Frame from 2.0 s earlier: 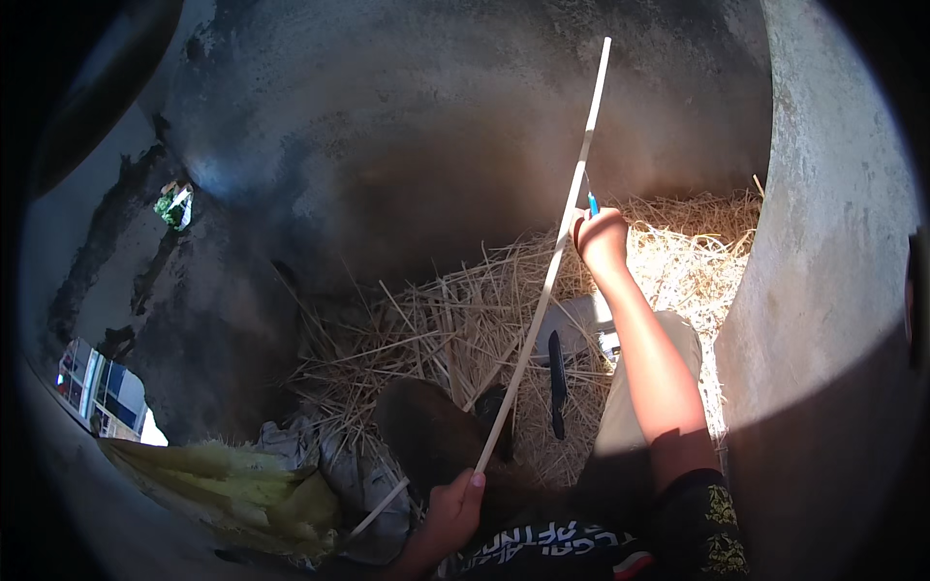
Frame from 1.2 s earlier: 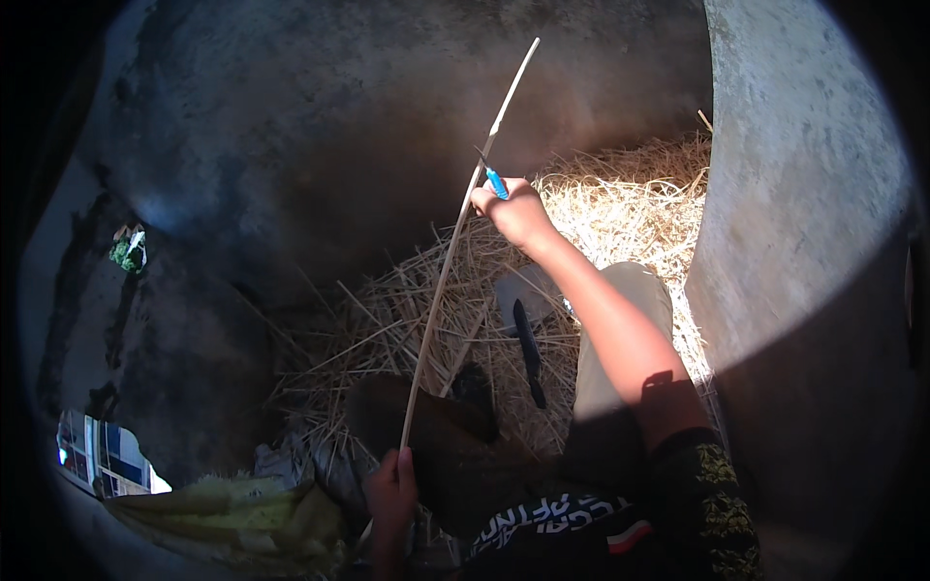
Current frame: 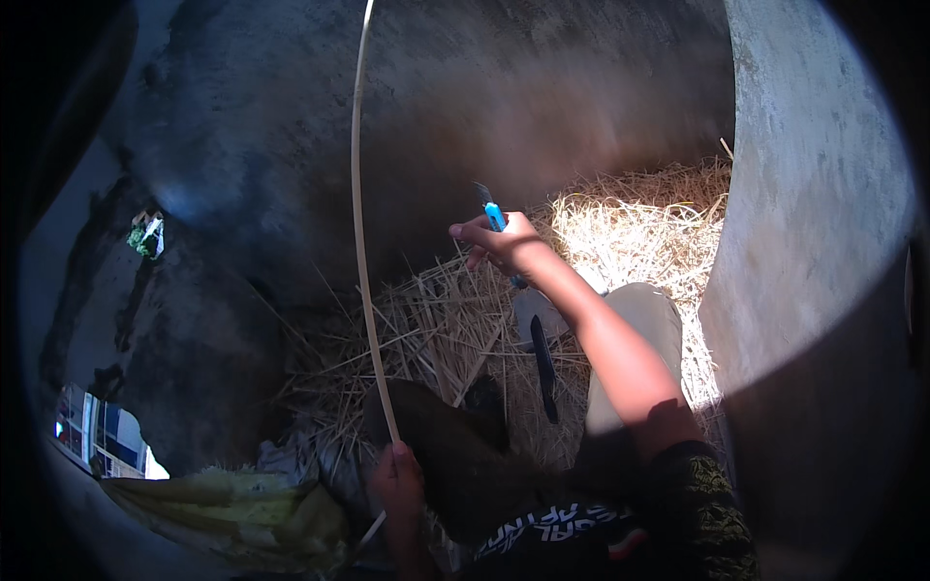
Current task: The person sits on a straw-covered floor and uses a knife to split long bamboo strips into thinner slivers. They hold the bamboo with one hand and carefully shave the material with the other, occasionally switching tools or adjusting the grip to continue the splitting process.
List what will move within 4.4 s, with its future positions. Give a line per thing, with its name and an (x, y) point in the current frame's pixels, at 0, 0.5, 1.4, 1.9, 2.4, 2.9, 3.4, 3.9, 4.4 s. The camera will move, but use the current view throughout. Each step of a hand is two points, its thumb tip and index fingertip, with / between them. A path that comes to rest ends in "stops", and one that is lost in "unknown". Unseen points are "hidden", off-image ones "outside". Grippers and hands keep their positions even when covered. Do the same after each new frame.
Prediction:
long bamboo strip: (363, 283) (497, 284) (422, 305) (420, 305) (455, 308) (449, 273) (458, 285) (462, 292) (497, 335)
blue utility knife: (500, 232) (524, 209) (459, 288) (455, 315) (498, 250) (493, 279) (500, 248) (502, 252) (537, 243)
left hand: (397, 445)/(414, 464) (465, 449)/(473, 457) (428, 415)/(445, 414) (429, 411)/(445, 409) (467, 428)/(464, 410) (453, 387)/(448, 369) (461, 409)/(455, 390) (465, 433)/(459, 416) (485, 472)/(486, 458)
right hand: (455, 228)/(462, 237) (475, 207)/(506, 237) (433, 328)/(451, 321) (448, 324)/(454, 313) (491, 250)/(496, 250) (484, 275)/(487, 275) (496, 252)/(499, 257) (500, 254)/(502, 254) (529, 237)/(530, 243)

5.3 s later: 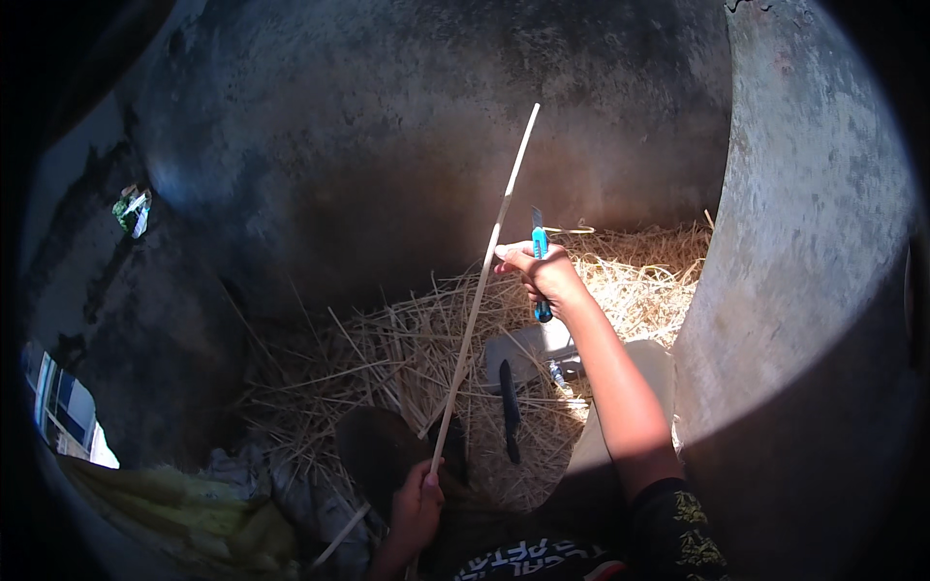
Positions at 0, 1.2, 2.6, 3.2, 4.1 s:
long bamboo strip: (468, 337) (441, 300) (409, 295) (420, 292) (426, 285)
blue utility knife: (541, 266) (536, 305) (488, 325) stops
left hand: (433, 476)/(442, 467) (468, 347)/(468, 348) (436, 341)/(446, 339) (440, 338)/(446, 332) (450, 345)/(458, 340)
right hand: (503, 250)/(506, 262) (503, 299)/(508, 314) (460, 330)/(462, 336) (446, 327)/(454, 345) (450, 335)/(453, 336)

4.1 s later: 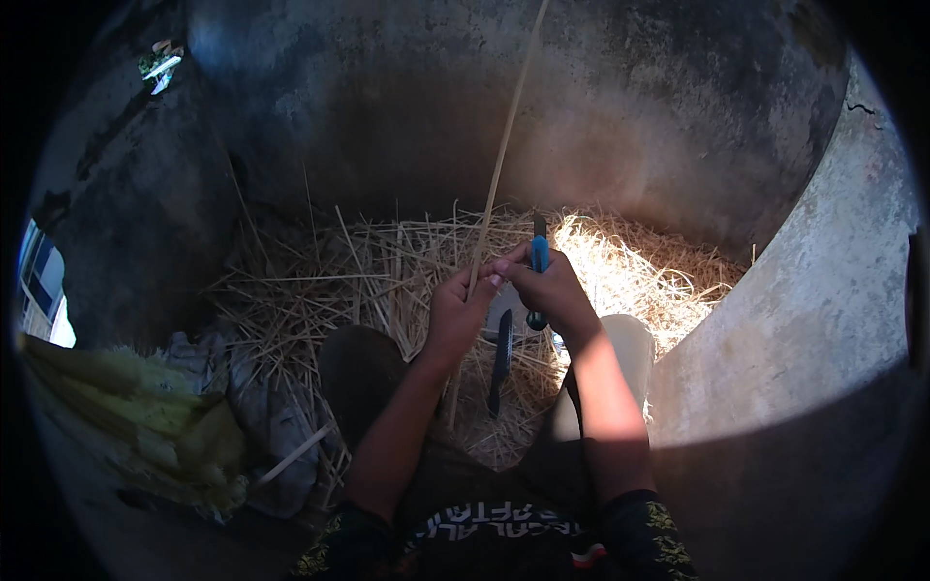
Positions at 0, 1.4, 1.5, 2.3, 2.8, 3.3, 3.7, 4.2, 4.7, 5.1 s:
long bamboo strip: (490, 206) (391, 183) (396, 184) (421, 209) (452, 206) (457, 209) (454, 209) (467, 214) (457, 215) (472, 226)
blue utility knife: (539, 270) (508, 291) (509, 290) (531, 271) (529, 272) (534, 273) (533, 281) (547, 284) (548, 280) (553, 292)
left hand: (496, 277)/(502, 274) (460, 259)/(465, 263) (460, 260)/(465, 265) (459, 268)/(464, 277) (476, 275)/(480, 284) (473, 277)/(479, 293) (467, 284)/(478, 300) (492, 302)/(491, 310) (492, 292)/(489, 299) (496, 295)/(497, 307)
right hand: (504, 266)/(504, 268) (469, 284)/(466, 285) (470, 281)/(468, 283) (495, 276)/(498, 261) (495, 279)/(491, 273) (498, 284)/(491, 277) (501, 292)/(493, 283) (515, 303)/(506, 288) (507, 298)/(506, 286) (519, 303)/(517, 288)

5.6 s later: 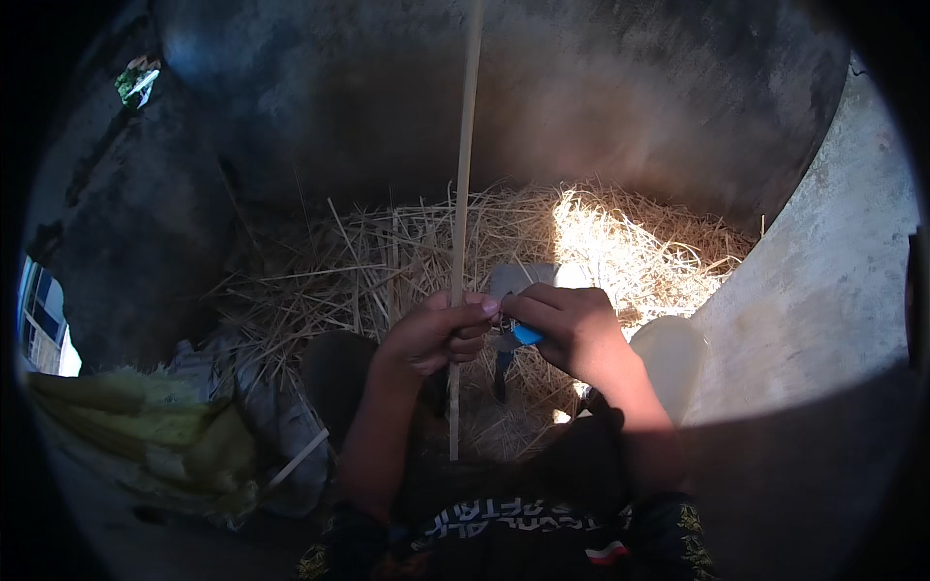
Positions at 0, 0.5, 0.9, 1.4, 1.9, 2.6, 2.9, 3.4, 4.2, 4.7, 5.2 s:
long bamboo strip: (461, 218) (493, 212) (544, 235) (575, 259) (603, 267) (651, 223) (527, 198) (489, 245) (373, 200) (338, 318) (458, 344)
blue utility knife: (529, 333) (572, 322) (566, 290) (597, 230) (651, 240) (745, 176) (634, 244) (550, 273) (554, 273) (546, 300) (597, 250)
left hand: (492, 301)/(490, 314) (473, 280)/(496, 277) (515, 305)/(523, 320) (543, 348)/(539, 368) (566, 372)/(561, 388) (556, 380)/(550, 399) (518, 310)/(506, 327) (509, 291)/(514, 304) (424, 251)/(455, 243) (477, 260)/(494, 256) (498, 281)/(485, 273)
right hand: (530, 327)/(514, 304) (566, 333)/(549, 302) (560, 284)/(567, 287) (598, 218)/(598, 234) (637, 220)/(641, 225) (734, 164)/(733, 177) (619, 229)/(628, 229) (536, 256)/(543, 266) (517, 280)/(536, 299) (525, 260)/(525, 276) (571, 221)/(574, 237)

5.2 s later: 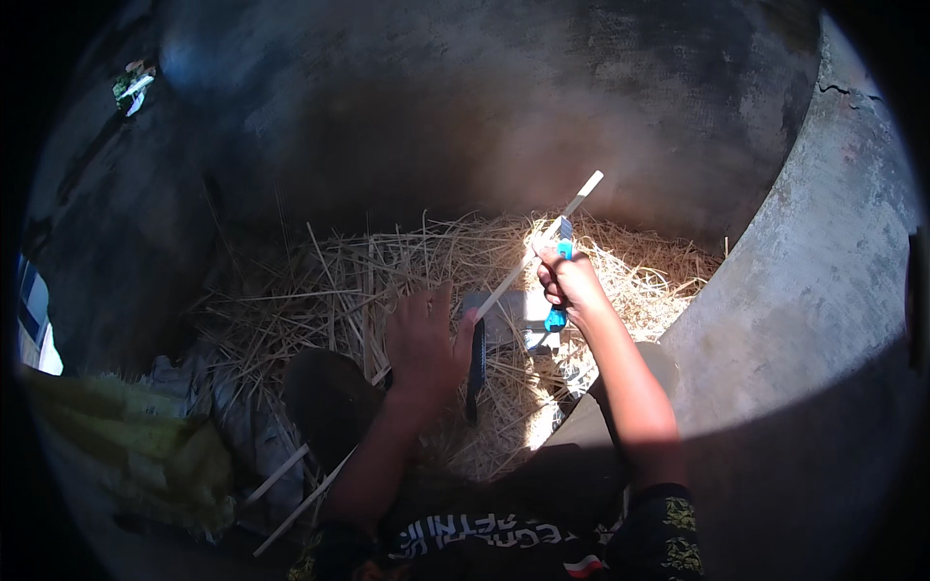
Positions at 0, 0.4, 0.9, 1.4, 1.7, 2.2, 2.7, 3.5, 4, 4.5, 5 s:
long bamboo strip: (429, 366) (436, 339) (445, 309) (440, 299) (448, 297) (465, 306) (501, 342) (511, 366) (534, 370) (524, 379) (514, 365)
blue utility knife: (561, 276) (548, 262) (508, 252) (510, 243) (517, 236) (552, 222) (572, 226) (585, 243) (635, 244) (670, 325) (620, 243)
left hand: (466, 306)/(453, 298) (459, 303)/(459, 328) (462, 262)/(464, 289) (455, 259)/(457, 286) (459, 259)/(461, 287) (473, 283)/(471, 307) (516, 301)/(516, 327) (524, 346)/(527, 375) (535, 362)/(529, 391) (519, 381)/(523, 406) (518, 364)/(518, 387)
right hand: (536, 249)/(539, 264) (525, 256)/(527, 261) (482, 242)/(494, 244) (488, 227)/(494, 229) (506, 217)/(510, 219) (537, 216)/(539, 217) (560, 216)/(564, 223) (580, 228)/(586, 237) (624, 229)/(625, 236) (661, 295)/(663, 299) (592, 221)/(599, 235)

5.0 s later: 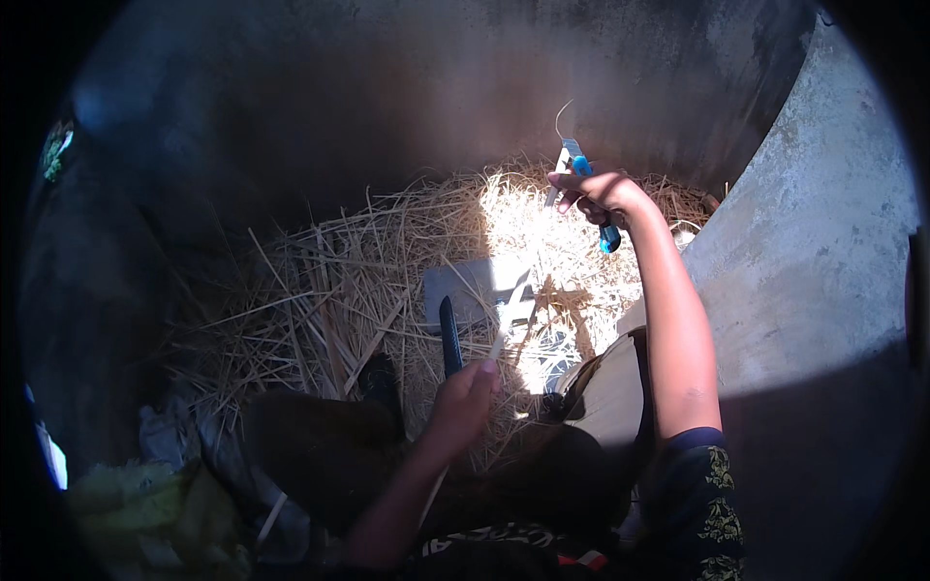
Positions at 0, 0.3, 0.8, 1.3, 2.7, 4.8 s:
long bamboo strip: (487, 366) (422, 353) (431, 339) (530, 362) (500, 329) (482, 327)
blue utility knife: (594, 199) (640, 220) (579, 213) (598, 205) (576, 196) (606, 215)
left hand: (491, 366)/(495, 389) (435, 356)/(428, 374) (441, 330)/(453, 350) (533, 367)/(528, 399) (508, 333)/(503, 348) (483, 345)/(476, 353)
right hand: (556, 176)/(567, 192) (615, 175)/(614, 192) (568, 201)/(566, 201) (592, 189)/(586, 190) (552, 197)/(559, 190) (556, 194)/(559, 207)

